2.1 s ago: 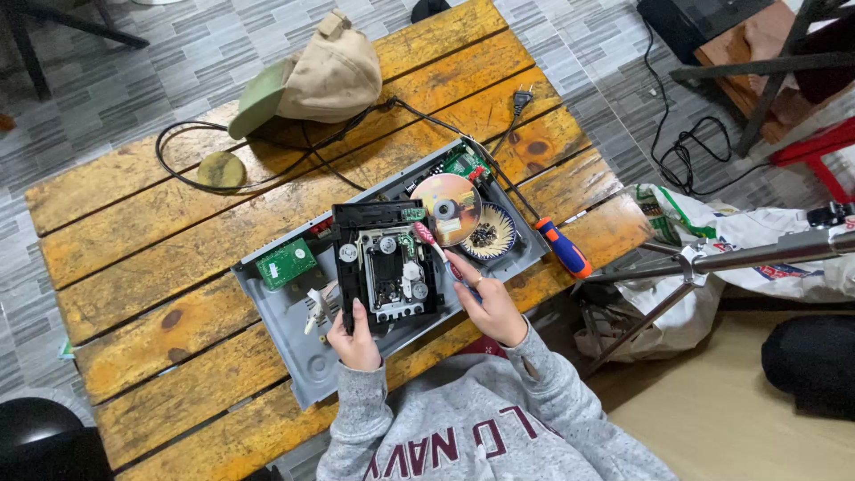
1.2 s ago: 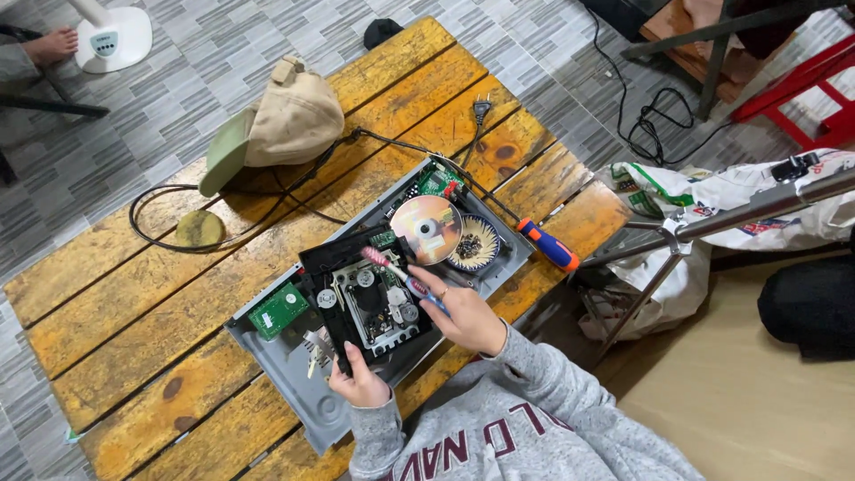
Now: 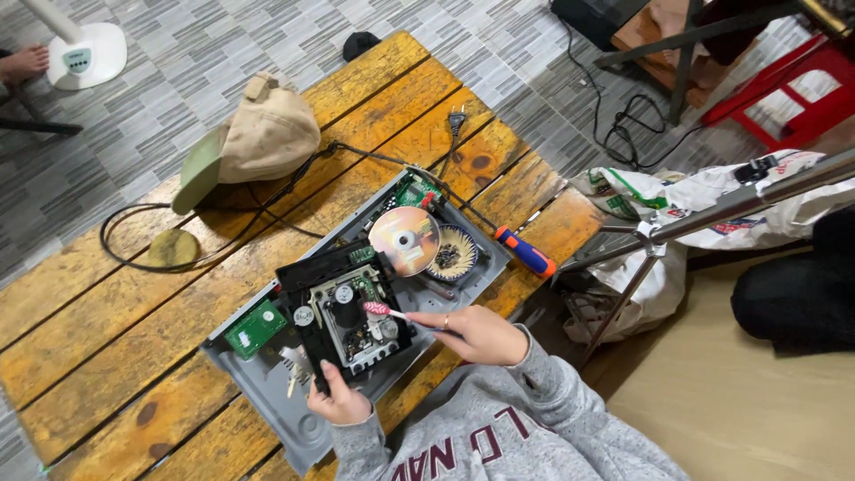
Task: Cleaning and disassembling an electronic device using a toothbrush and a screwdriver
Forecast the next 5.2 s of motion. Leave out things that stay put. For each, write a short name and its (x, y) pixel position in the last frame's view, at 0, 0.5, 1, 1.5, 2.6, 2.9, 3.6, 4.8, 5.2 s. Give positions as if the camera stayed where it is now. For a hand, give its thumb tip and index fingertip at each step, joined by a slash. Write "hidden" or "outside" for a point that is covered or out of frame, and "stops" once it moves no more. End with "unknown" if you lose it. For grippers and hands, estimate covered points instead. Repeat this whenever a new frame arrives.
black disc drive mechanism: (345, 314) (344, 316) (342, 316) (344, 313) (281, 269) (253, 263) (262, 247) (271, 278) (273, 273)
pink and blue toothbrush: (417, 319) (424, 315) (423, 318) (422, 317) (370, 247) (368, 220) (372, 200) (401, 194) (342, 218)
left hand: (322, 363)/(339, 372) (319, 365)/(332, 368) (318, 366)/(322, 354) (320, 362)/(333, 373) (244, 337)/(248, 355) (194, 325)/(196, 347) (185, 297)/(195, 317) (216, 333)/(225, 377) (213, 325)/(247, 350)
right hand: (436, 333)/(405, 315) (442, 329)/(414, 310) (443, 331)/(415, 314) (444, 332)/(417, 313) (405, 256)/(378, 236) (399, 240)/(370, 212) (404, 222)/(373, 193) (418, 203)/(405, 195) (365, 233)/(328, 200)

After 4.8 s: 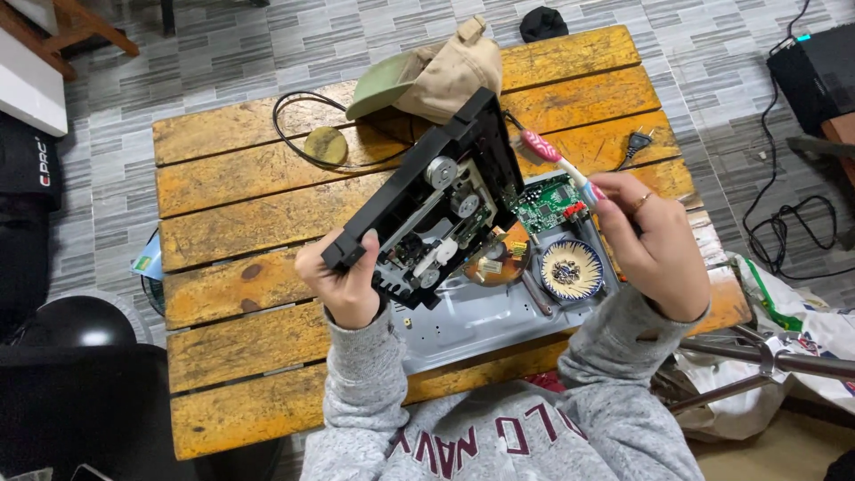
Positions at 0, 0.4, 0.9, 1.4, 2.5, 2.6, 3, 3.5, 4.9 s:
black disc drive mechanism: (434, 207) (437, 203) (430, 203) (444, 207) (436, 206) (437, 208) (455, 211) (445, 206) (452, 223)
pink and blue toothbrush: (585, 186) (534, 184) (527, 197) (509, 218) (502, 254) (502, 255) (512, 256) (498, 254) (539, 277)
left hand: (373, 233)/(354, 273) (371, 224)/(379, 259) (365, 228)/(373, 266) (378, 235)/(389, 268) (369, 240)/(380, 270) (370, 240)/(381, 269) (413, 252)/(407, 264) (419, 275)/(406, 256) (410, 263)/(402, 258)
right hand: (601, 203)/(586, 188) (545, 208)/(533, 161) (541, 223)/(531, 175) (524, 231)/(516, 240) (521, 259)/(518, 252) (520, 258)/(521, 253) (528, 262)/(529, 249) (507, 265)/(507, 248) (544, 292)/(544, 275)

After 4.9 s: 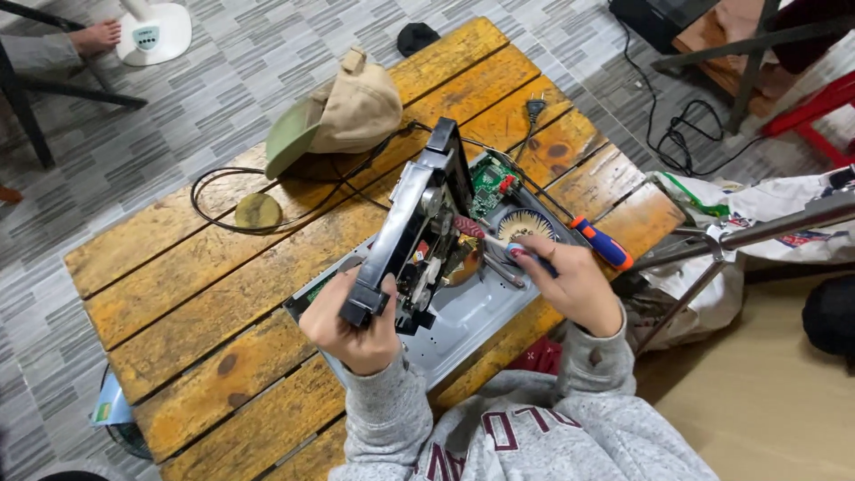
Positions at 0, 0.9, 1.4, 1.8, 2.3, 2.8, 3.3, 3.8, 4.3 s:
black disc drive mechanism: (417, 227) (441, 230) (455, 235) (451, 247) (443, 249) (449, 243) (446, 231) (412, 179) (353, 178)
pink and blue toothbrush: (512, 249) (517, 266) (504, 276) (507, 290) (504, 290) (531, 152) (535, 112) (524, 83) (496, 157)
left hand: (395, 278)/(384, 278) (430, 286)/(415, 285) (446, 295)/(426, 282) (433, 300)/(414, 289) (423, 305)/(410, 290) (436, 292)/(411, 293) (387, 268)/(389, 298) (338, 214)/(348, 253) (291, 249)/(320, 241)
right hand: (521, 260)/(515, 245) (523, 272)/(514, 255) (507, 286)/(498, 267) (515, 299)/(509, 282) (515, 302)/(505, 290) (510, 215)/(505, 164) (496, 156)/(498, 149) (488, 116)/(493, 122) (503, 162)/(518, 178)

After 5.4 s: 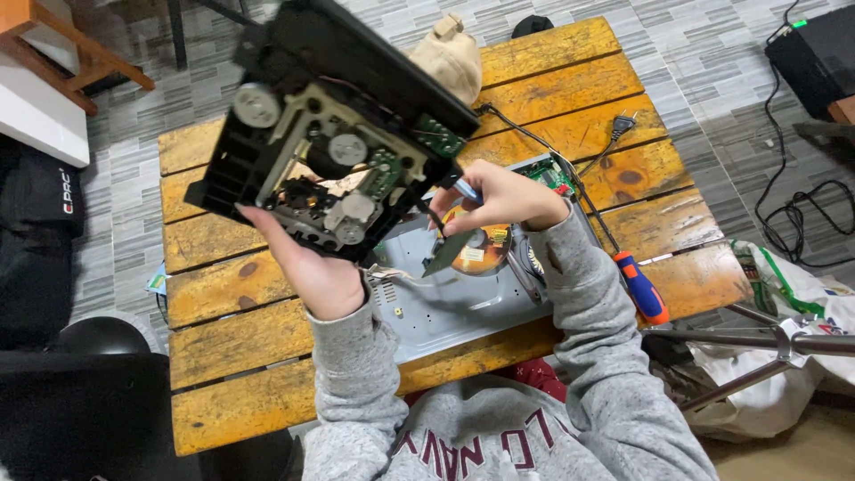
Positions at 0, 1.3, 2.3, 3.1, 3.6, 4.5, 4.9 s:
black disc drive mechanism: (334, 140) (284, 132) (324, 136) (452, 163) (434, 168) (478, 207) (470, 200)
pink and blue toothbrush: (464, 187) (610, 86) (657, 54) (609, 160) (600, 185) (605, 216) (555, 215)
long green circuit board with wires: (449, 250) (512, 161) (523, 131) (444, 279) stops
left hand: (237, 210)/(265, 173) (215, 192)/(230, 184) (260, 212)/(270, 180) (366, 184)/(376, 168) (349, 188)/(363, 203) (432, 215)/(427, 213) (431, 222)/(419, 210)
right hand: (439, 233)/(428, 220) (569, 111)/(551, 117) (612, 83)/(590, 96) (618, 163)/(599, 178) (603, 198)/(608, 187) (609, 230)/(602, 242) (568, 224)/(563, 260)

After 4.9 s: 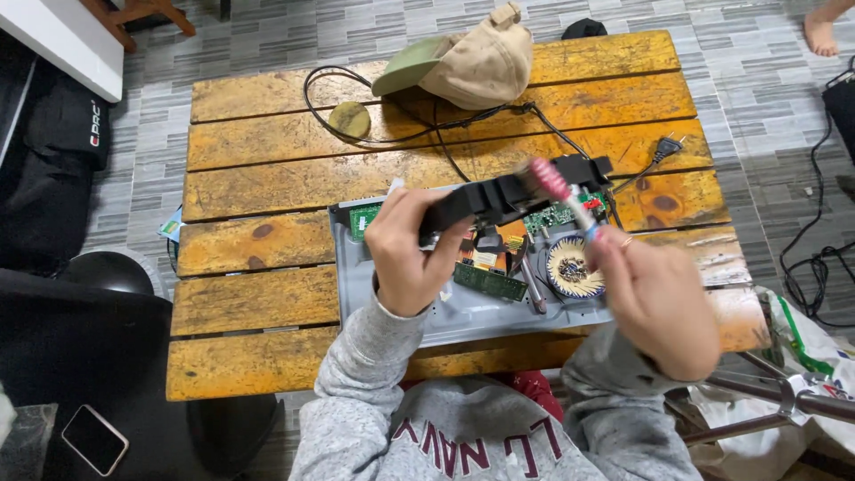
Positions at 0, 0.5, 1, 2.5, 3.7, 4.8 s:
black disc drive mechanism: (510, 200) (495, 205) (498, 209) (498, 295) (469, 277) (475, 280)
pink and blue toothbrush: (592, 230) (600, 228) (751, 180) (613, 299) (549, 304) (506, 317)
left hand: (467, 216)/(455, 202) (442, 217)/(428, 210) (407, 233)/(401, 230) (433, 326)/(400, 252) (421, 278)/(420, 271) (427, 285)/(428, 276)
right hand: (604, 242)/(590, 277) (606, 242)/(602, 284) (735, 192)/(685, 202) (576, 311)/(577, 287) (550, 314)/(542, 294) (514, 347)/(502, 304)

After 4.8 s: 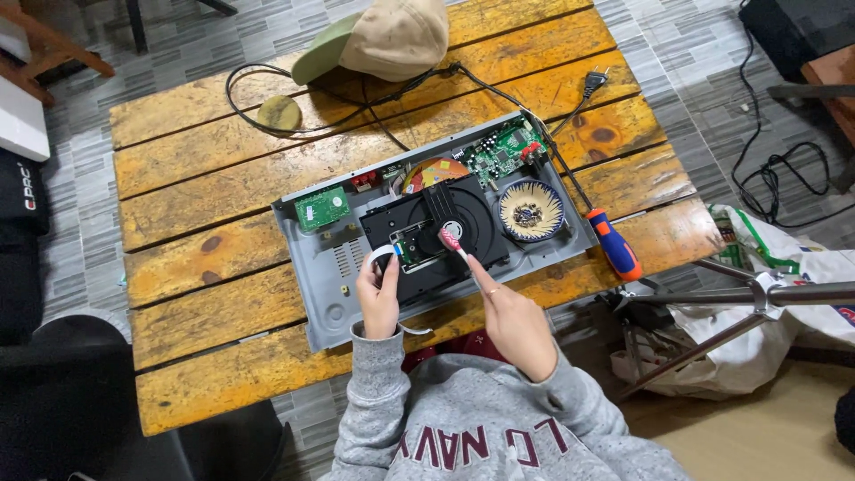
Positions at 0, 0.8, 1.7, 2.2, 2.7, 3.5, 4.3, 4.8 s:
pink and blue toothbrush: (474, 270) (492, 255) (468, 253) (466, 252) (443, 273) (450, 273) (460, 261) (480, 244)
right hand: (488, 297)/(467, 258) (497, 287)/(488, 245) (478, 284)/(461, 249) (477, 281)/(460, 245) (454, 299)/(432, 266) (464, 298)/(444, 265) (475, 291)/(454, 253) (492, 274)/(477, 237)

